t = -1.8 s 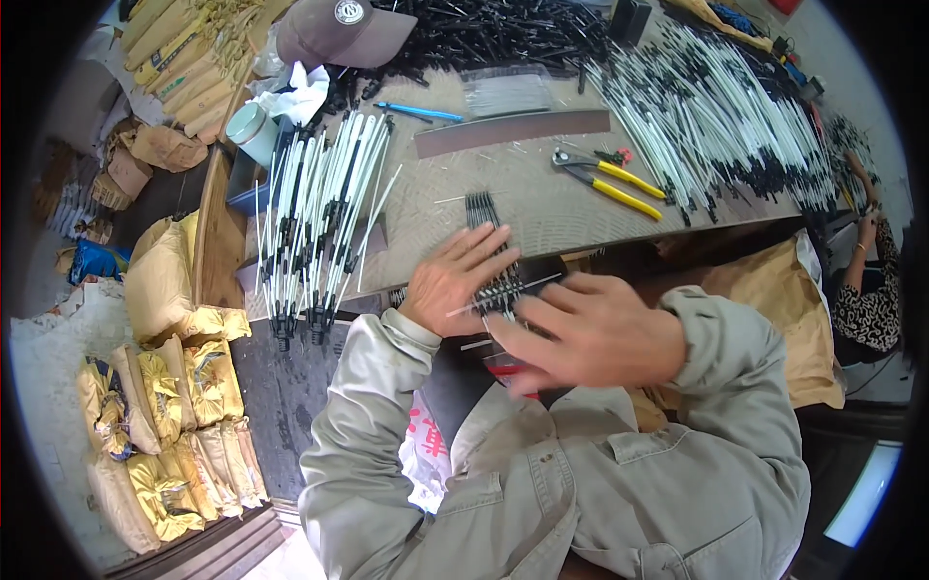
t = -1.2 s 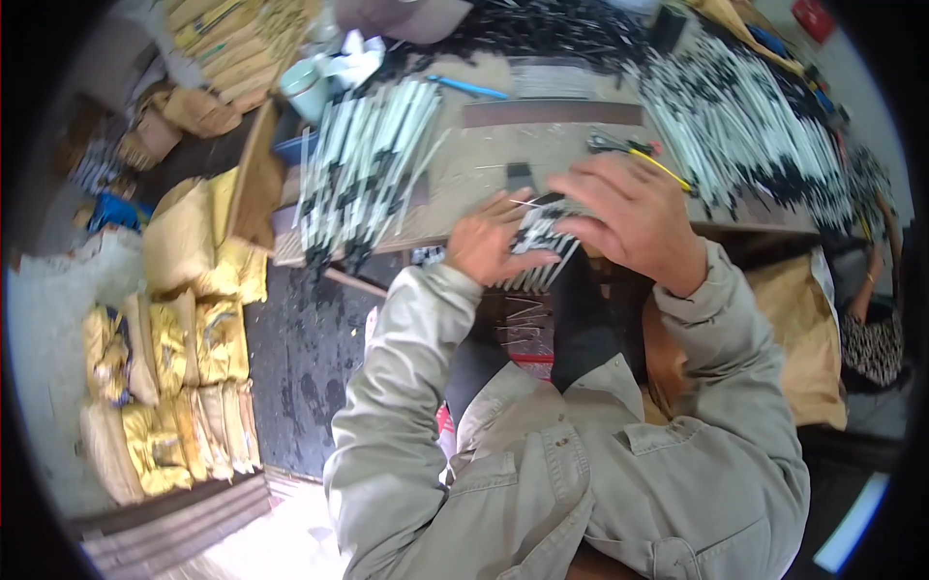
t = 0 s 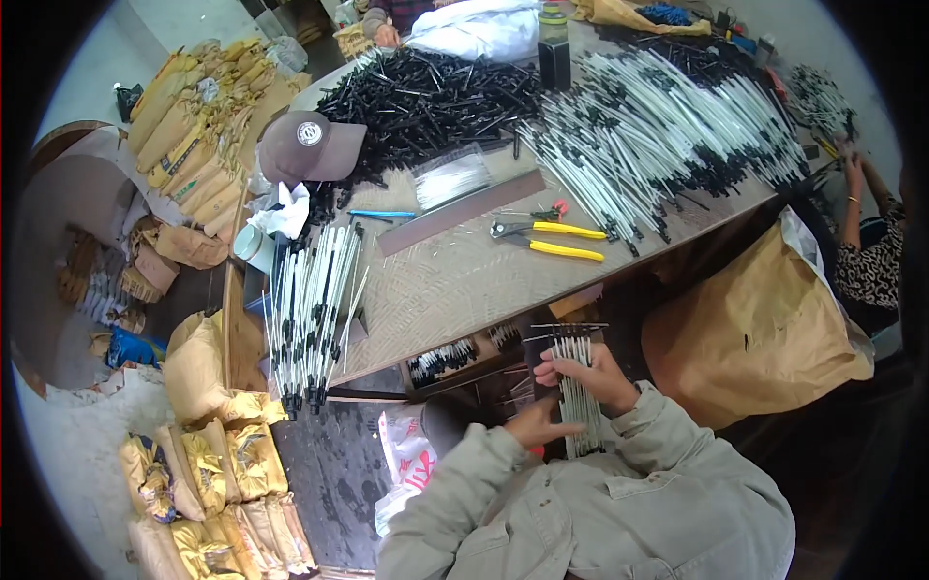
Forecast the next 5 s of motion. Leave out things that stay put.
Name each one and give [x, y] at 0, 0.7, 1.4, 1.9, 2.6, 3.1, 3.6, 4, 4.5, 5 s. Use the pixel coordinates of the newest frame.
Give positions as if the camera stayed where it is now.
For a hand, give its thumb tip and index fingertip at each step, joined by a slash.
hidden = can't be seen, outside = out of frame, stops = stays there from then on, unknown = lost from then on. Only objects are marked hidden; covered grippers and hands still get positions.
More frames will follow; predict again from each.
bundle of white umbrella ribs on wire: [578, 389] [587, 378] [596, 387] [588, 405] [571, 417] stops
black plastic umbrella runner: hidden hidden hidden [526, 371] [508, 376] stops
left hand: [579, 426]/[576, 408] [344, 205]/[345, 194] [484, 112]/[479, 85] [519, 377]/[516, 356] [491, 380]/[498, 362] [486, 370]/[509, 355] [491, 376]/[503, 359] [500, 373]/[507, 359] [483, 371]/[497, 354] [489, 372]/[507, 357]
right hand: [558, 365]/[545, 359] [570, 376]/[555, 370] [581, 375]/[566, 378] [569, 401]/[556, 397] [549, 410]/[529, 383] [553, 406]/[537, 401] [546, 415]/[529, 397] [548, 412]/[528, 396] [550, 412]/[536, 410] [550, 414]/[531, 399]

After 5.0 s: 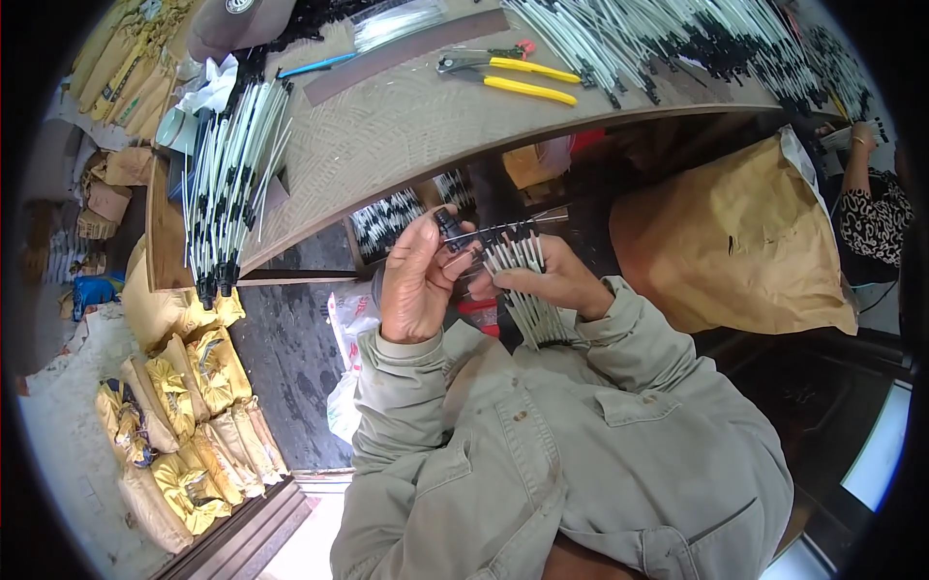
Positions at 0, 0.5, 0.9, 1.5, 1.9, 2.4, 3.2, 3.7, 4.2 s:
black plastic umbrella runner: [450, 229] [454, 229] [456, 228] [451, 234] [462, 228] [472, 230] [456, 231] stops
left hand: [421, 225]/[446, 208] [428, 221]/[451, 204] [425, 220]/[450, 208] [428, 226]/[453, 211] [474, 253]/[442, 208] [475, 262]/[455, 215] [454, 247]/[450, 218] stops
right hand: [500, 281]/[476, 262] [496, 279]/[476, 257] [496, 282]/[474, 259] [496, 279]/[478, 256] [503, 278]/[482, 256] [501, 288]/[482, 246] [493, 281]/[481, 254] [532, 222]/[527, 220] [505, 265]/[505, 209]

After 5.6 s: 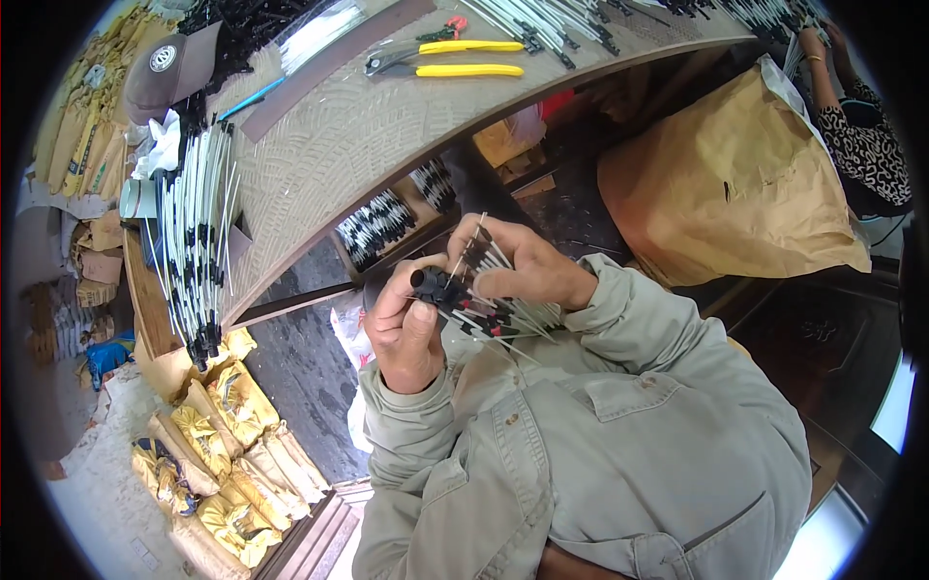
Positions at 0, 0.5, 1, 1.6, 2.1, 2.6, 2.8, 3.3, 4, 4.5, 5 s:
bundle of white umbrella ribs on wire: [498, 300] [496, 298] [504, 306] [503, 318] [515, 327] [490, 271] [470, 272] [472, 271] [477, 273] [474, 278] [470, 278]
black plastic umbrella runner: [434, 286] [438, 296] [438, 310] [457, 325] [479, 352] [434, 268] [403, 263] [410, 263] [412, 268] [405, 266] [404, 264]
left hand: [424, 304]/[433, 263] [432, 321]/[425, 277] [430, 329]/[439, 286] [445, 345]/[459, 301] [459, 386]/[481, 330] [446, 288]/[424, 241] [417, 275]/[401, 242] [413, 275]/[407, 247] [420, 280]/[413, 247] [407, 276]/[400, 247] [407, 276]/[403, 243]
right hand: [471, 297]/[457, 264] [476, 309]/[471, 279] [477, 321]/[478, 299] [486, 338]/[485, 317] [504, 356]/[502, 338] [461, 288]/[468, 267] [458, 300]/[449, 257] [457, 274]/[458, 261] [457, 281]/[458, 250] [461, 293]/[457, 260] [457, 260]/[440, 245]

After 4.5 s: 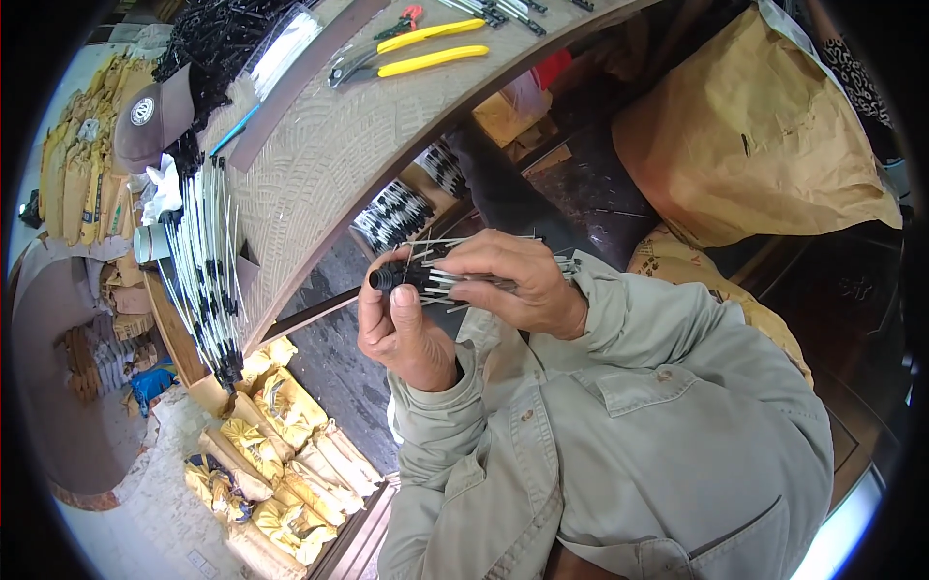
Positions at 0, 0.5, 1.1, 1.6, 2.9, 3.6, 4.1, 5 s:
bundle of white umbrella ribs on wire: [467, 280] [464, 279] [462, 276] [468, 281] [472, 282] [474, 282] [473, 291] [494, 278]
black plastic umbrella runner: [395, 277] [394, 275] [393, 272] [399, 273] [411, 278] [408, 305] [406, 308] [468, 325]
left hand: [397, 288]/[389, 257] [397, 288]/[392, 253] [397, 283]/[385, 255] [398, 289]/[391, 251] [411, 287]/[403, 252] [412, 312]/[405, 268] [408, 324]/[407, 275] [511, 289]/[469, 292]
right hand: [457, 296]/[446, 264] [450, 262]/[428, 250] [446, 257]/[432, 233] [449, 266]/[434, 241] [475, 270]/[451, 248] [471, 302]/[468, 281] [458, 295]/[459, 276] [522, 297]/[524, 286]

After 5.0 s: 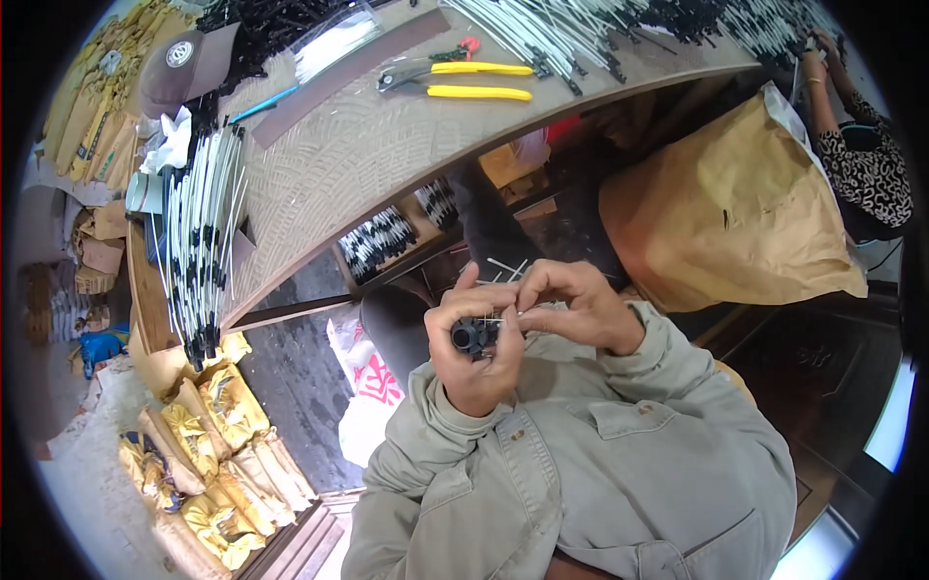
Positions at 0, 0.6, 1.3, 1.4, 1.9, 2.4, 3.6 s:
bundle of white umbrella ribs on wire: [501, 297] [371, 386] [345, 378] [342, 377] [333, 376] [355, 388] hidden
black plastic umbrella runner: [472, 335] [329, 397] [335, 396] [334, 396] [330, 399] [345, 412] [353, 413]
yellow-handled pliers: [453, 80] [453, 70] [368, 320] [361, 326] [373, 322] [402, 362] [439, 378]
left hand: [515, 309]/[481, 303] [350, 371]/[332, 374] [355, 383]/[327, 379] [354, 384]/[326, 378] [347, 385]/[316, 378] [362, 399]/[322, 370] [407, 439]/[370, 372]
right hand: [521, 319]/[524, 310] [471, 80]/[490, 62] [381, 269]/[337, 283] [373, 271]/[324, 298] [364, 277]/[352, 285] [444, 354]/[431, 344] [506, 383]/[441, 360]

